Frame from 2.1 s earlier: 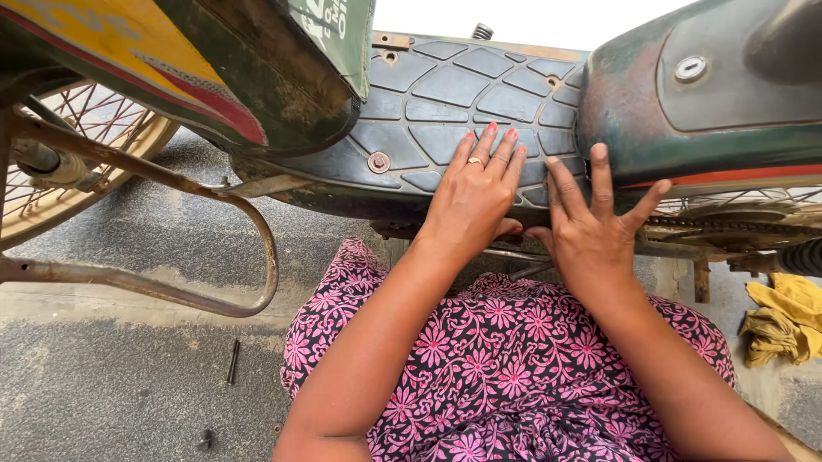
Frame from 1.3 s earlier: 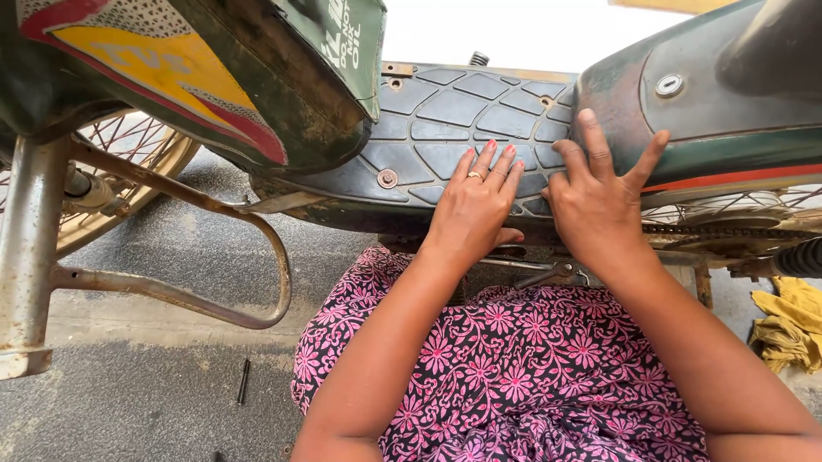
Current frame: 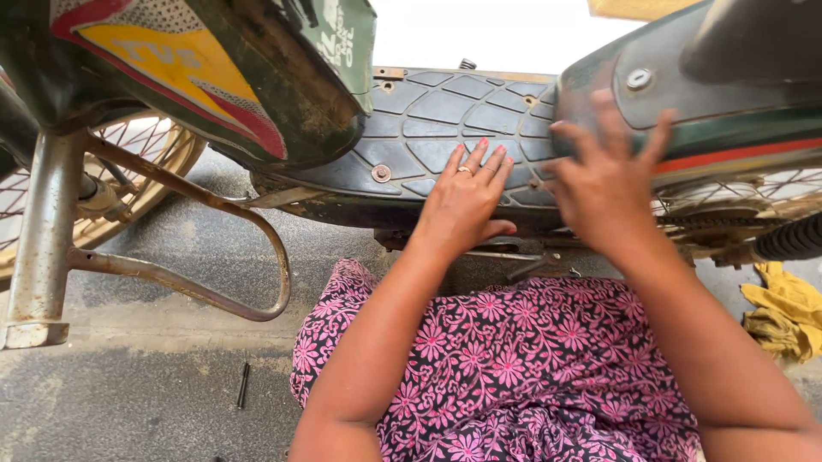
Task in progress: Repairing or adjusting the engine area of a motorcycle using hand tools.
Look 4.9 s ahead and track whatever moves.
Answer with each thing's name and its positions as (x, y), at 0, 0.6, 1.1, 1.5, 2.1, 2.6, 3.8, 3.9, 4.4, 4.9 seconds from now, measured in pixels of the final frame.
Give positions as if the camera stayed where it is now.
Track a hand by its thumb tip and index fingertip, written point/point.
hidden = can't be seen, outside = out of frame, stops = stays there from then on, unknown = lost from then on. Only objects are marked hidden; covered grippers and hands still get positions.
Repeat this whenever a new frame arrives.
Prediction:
left hand: (509, 231)/(507, 158) outside outside (722, 270)/(720, 227) (555, 220)/(556, 139) (535, 227)/(550, 156) (555, 172)/(550, 161) (558, 170)/(549, 160) (549, 169)/(546, 129) (537, 174)/(542, 128)
right hand: (550, 186)/(551, 177) (793, 432)/(811, 429) outside outside (632, 461)/(660, 443) (629, 460)/(653, 445) (626, 448)/(643, 439) stops

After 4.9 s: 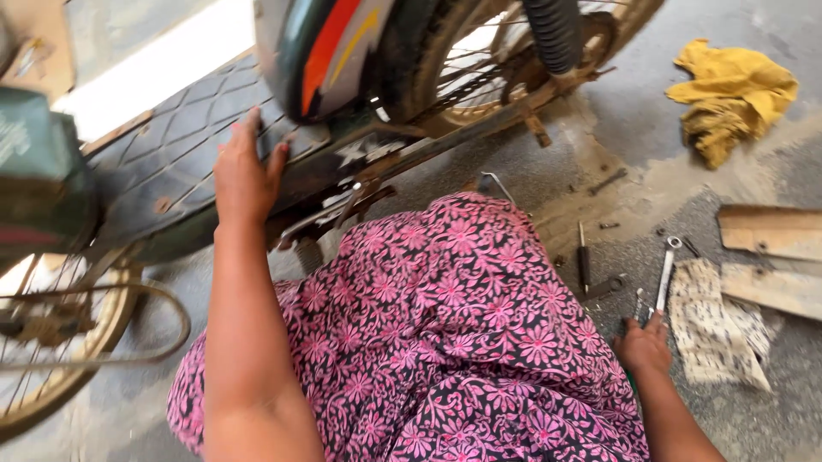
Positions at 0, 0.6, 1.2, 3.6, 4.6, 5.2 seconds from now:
stained mustard-yellow rag: (717, 130) (717, 130) hidden (642, 182) (476, 240) (420, 216)
left hand: (284, 148)/(254, 112) (112, 319)/(100, 303) (249, 454)/(248, 455) (222, 313)/(235, 301) (386, 232)/(419, 236) (413, 263)/(401, 239)
right hand: (610, 337)/(624, 317) (618, 300)/(628, 287) (575, 309)/(578, 285) (643, 199)/(643, 194) (502, 202)/(481, 187) (487, 192)/(489, 177)

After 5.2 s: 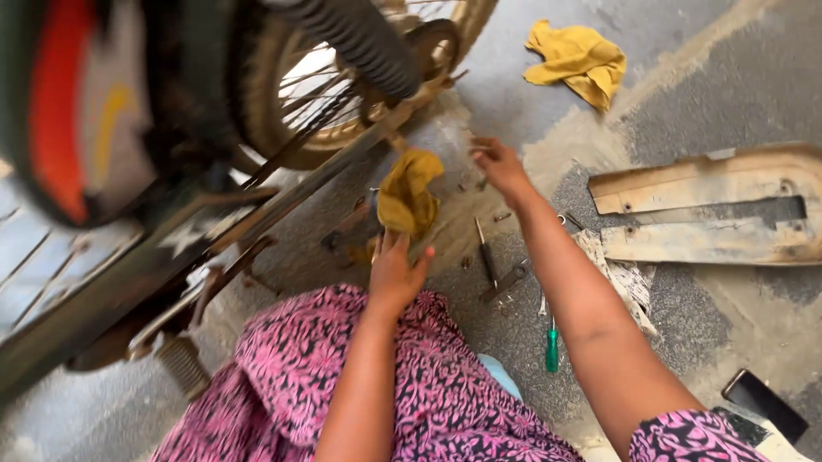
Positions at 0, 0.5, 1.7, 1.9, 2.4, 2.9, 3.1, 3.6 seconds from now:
stained mustard-yellow rag: (408, 193) (410, 218) stops
bright yellow cloth: (578, 60) (578, 60) (578, 60) (624, 79) (605, 200) (419, 282) (422, 264) (405, 273)
left hand: (425, 244)/(402, 221) (385, 233)/(408, 229) (351, 239)/(368, 209) (345, 234)/(381, 205) (369, 237)/(424, 211) (401, 247)/(430, 236) (423, 248)/(432, 235) (446, 219)/(434, 206)
right hand: (476, 155)/(473, 138) (596, 132)/(614, 119) (608, 139)/(624, 129) (616, 139)/(633, 132) (627, 215)/(597, 235) (416, 236)/(409, 210) (433, 209)/(426, 193) (456, 226)/(441, 213)

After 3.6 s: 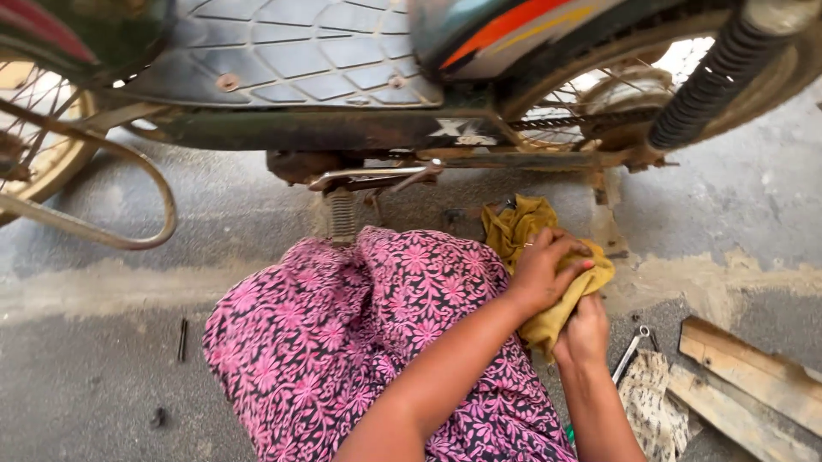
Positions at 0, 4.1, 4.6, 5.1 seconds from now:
bright yellow cloth: (568, 293) hidden (415, 262) (428, 256)
short dark bolt: (158, 417) (64, 401) (61, 208) hidden
left hand: (587, 267)/(582, 250) (183, 363)/(168, 363) (138, 184)/(136, 178) (118, 160)/(122, 155)

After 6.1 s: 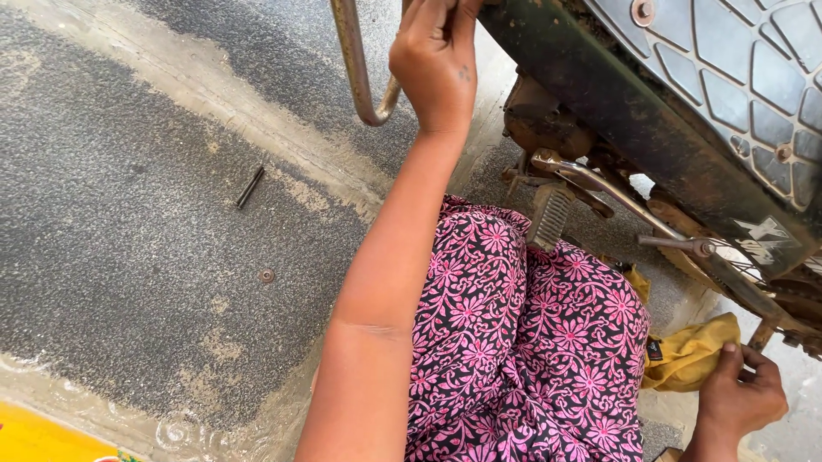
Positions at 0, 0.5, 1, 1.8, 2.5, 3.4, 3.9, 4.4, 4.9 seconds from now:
bright yellow cloth: (688, 353) (687, 350) (685, 356) (684, 375) (694, 375) (715, 370) (700, 371) (681, 365) (661, 378)
long dark bolt: (250, 186) (250, 186) (250, 186) (250, 186) (250, 186) (250, 186) (249, 171) (250, 175) (411, 172)
left hand: outside/(470, 2) (487, 2)/outside outside (402, 174)/(398, 162) (247, 286)/(244, 281) (256, 190)/(242, 182) (247, 192)/(237, 186) (254, 188)/(251, 190) (399, 172)/(402, 175)
right hand: (731, 360)/(736, 361) (726, 356)/(730, 357) (726, 363)/(732, 366) (729, 381)/(736, 381) (725, 376)/(733, 377) (735, 390)/(740, 379) (715, 383)/(720, 380) (695, 377)/(700, 372) (677, 389)/(685, 385)

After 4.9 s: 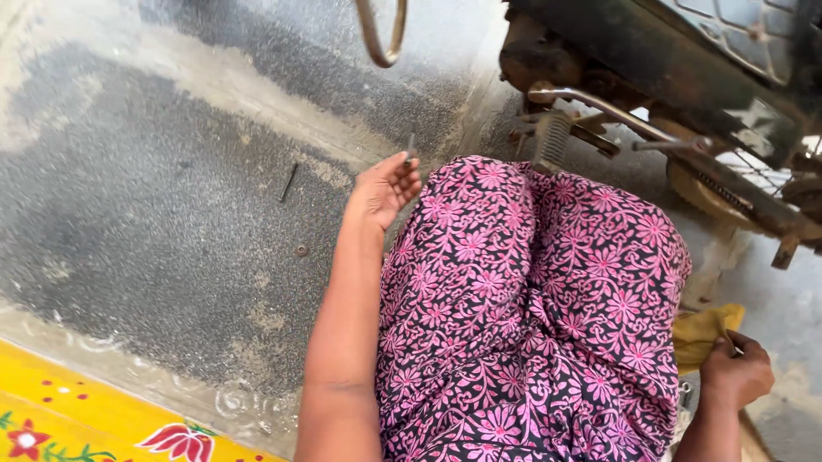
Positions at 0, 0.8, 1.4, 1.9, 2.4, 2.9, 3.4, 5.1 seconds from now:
bright yellow cloth: (704, 334) (666, 402) (660, 408) (664, 403) (681, 414) (677, 403) (730, 398) (712, 364)
long dark bolt: (410, 150) (549, 83) (548, 72) (550, 65) (545, 46) (539, 25) hidden hidden
left hand: (402, 156)/(406, 159) (520, 102)/(516, 98) (510, 100)/(510, 92) (509, 87)/(507, 82) (506, 56)/(495, 55) (515, 36)/(478, 29) (436, 50)/(427, 58) unknown
right hand: (722, 343)/(730, 338) (713, 411)/(719, 411) (711, 417)/(718, 418) (710, 414)/(717, 412) (726, 434)/(735, 430) (733, 419)/(731, 425) (775, 426)/(792, 422) (595, 395)/(601, 408)

